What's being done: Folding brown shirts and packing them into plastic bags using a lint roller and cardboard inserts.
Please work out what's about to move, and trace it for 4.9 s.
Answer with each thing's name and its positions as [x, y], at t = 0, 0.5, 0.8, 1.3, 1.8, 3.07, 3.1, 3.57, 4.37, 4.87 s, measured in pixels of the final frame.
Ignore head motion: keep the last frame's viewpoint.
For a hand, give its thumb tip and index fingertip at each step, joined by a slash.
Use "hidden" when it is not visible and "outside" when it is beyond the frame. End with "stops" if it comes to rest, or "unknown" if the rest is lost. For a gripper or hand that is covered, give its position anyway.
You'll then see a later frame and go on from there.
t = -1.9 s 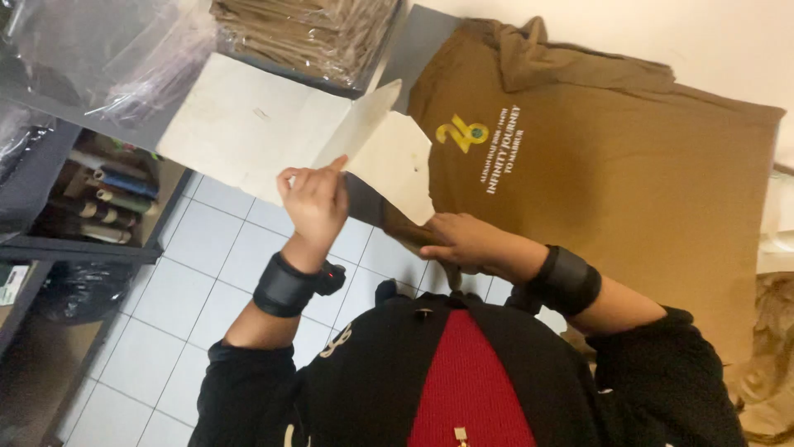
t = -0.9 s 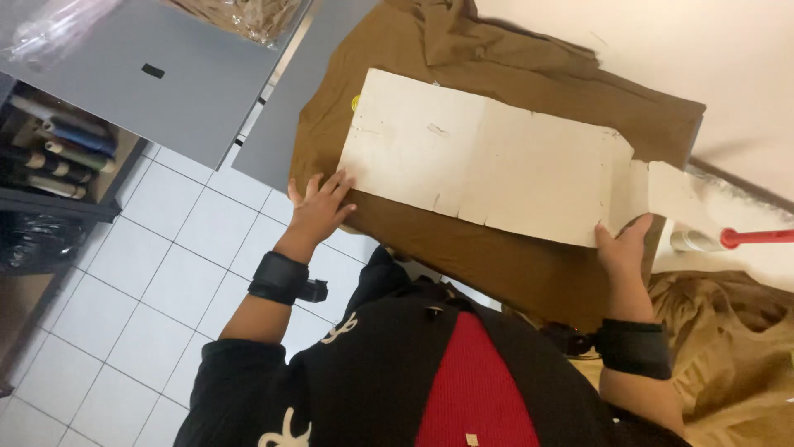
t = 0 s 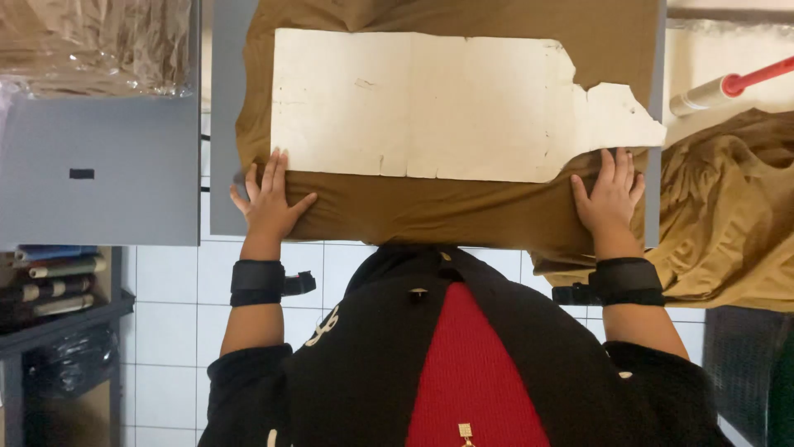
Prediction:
white cardboard folding insert: [447, 108] [437, 111] [424, 113] [419, 118] [431, 124] [417, 102] [417, 102] [417, 102] [417, 102] [435, 94]
brown long-sleeved printed shirt: [447, 118] [430, 127] [417, 125] [409, 121] [422, 130] [426, 164] [427, 165] [426, 175] [440, 125] [434, 122]
left hand: [318, 198]/[284, 155] [298, 194]/[278, 160] [295, 207]/[275, 166] [294, 210]/[278, 176] [287, 209]/[275, 183] [327, 258]/[327, 254] [322, 260]/[322, 256] [220, 221]/[227, 211] [308, 159]/[297, 158] [307, 173]/[308, 168]
right hand: [574, 178]/[606, 151] [575, 179]/[599, 149] [575, 184]/[582, 148] [522, 194]/[543, 162] [546, 197]/[558, 174] [608, 215]/[600, 221] [608, 215]/[601, 222] [635, 178]/[660, 163] [558, 180]/[575, 141] [557, 176]/[556, 154]

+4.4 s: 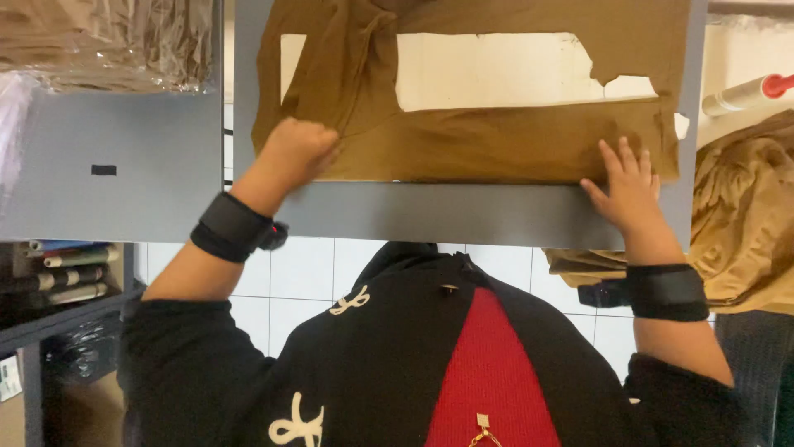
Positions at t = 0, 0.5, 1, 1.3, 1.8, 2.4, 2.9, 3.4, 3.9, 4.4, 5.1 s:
white cardboard folding insert: [471, 87] [467, 89] [470, 132] [475, 131] [465, 144] [456, 107] stops
brown long-sleeved printed shirt: [471, 122] [467, 112] [473, 150] [480, 153] [480, 154] [461, 92] [407, 116] [410, 136] [450, 150] [466, 154] [464, 141]
left hand: [334, 152]/[323, 150] [331, 166]/[332, 160] [331, 211]/[328, 214] [328, 191]/[323, 168] [295, 176]/[289, 177] [351, 212]/[358, 189] [353, 201]/[353, 166] [331, 182]/[320, 149] [331, 180]/[317, 156] [325, 176]/[318, 164] [328, 181]/[314, 168]
right hand: [587, 182]/[608, 142] [586, 178]/[586, 155] [587, 220]/[589, 201] [615, 202]/[625, 179] [519, 167]/[524, 130] [309, 155]/[297, 139] outside [604, 137]/[581, 129] [593, 162]/[596, 164] [577, 144]/[585, 125] [600, 173]/[600, 131]

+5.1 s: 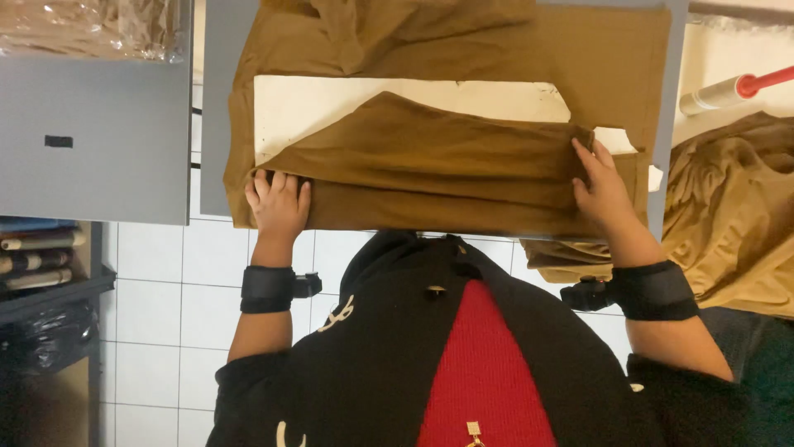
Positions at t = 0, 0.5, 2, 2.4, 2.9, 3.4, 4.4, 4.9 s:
brown long-sleeved printed shirt: [444, 147] [471, 123] [472, 95] [429, 96] [440, 110] [468, 133] [486, 135] [488, 123]
left hand: [307, 185]/[292, 173] [301, 75]/[293, 61] [186, 164]/[168, 167] [248, 218]/[225, 214] [396, 238]/[416, 238] [354, 257]/[380, 227] [378, 97]/[376, 90] [376, 124]/[340, 80]
right hand: [576, 181]/[576, 141] [662, 98]/[673, 64] [640, 99]/[638, 93] [598, 113]/[602, 93] [439, 243]/[405, 182] [442, 303]/[437, 292] [675, 117]/[698, 95] [669, 127]/[691, 127]

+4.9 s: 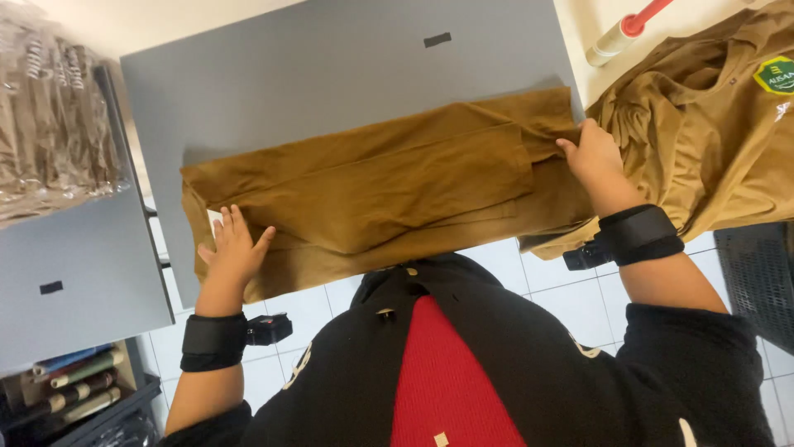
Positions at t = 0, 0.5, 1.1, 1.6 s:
white cardboard folding insert: [213, 220] [213, 220] [225, 218] [178, 269]
left hand: [273, 230]/[230, 203] [283, 245]/[229, 208] [222, 227]/[209, 230] [141, 294]/[136, 301]
right hand: [560, 140]/[583, 133] [559, 151]/[557, 109] [499, 158]/[511, 123] [511, 142]/[520, 115]

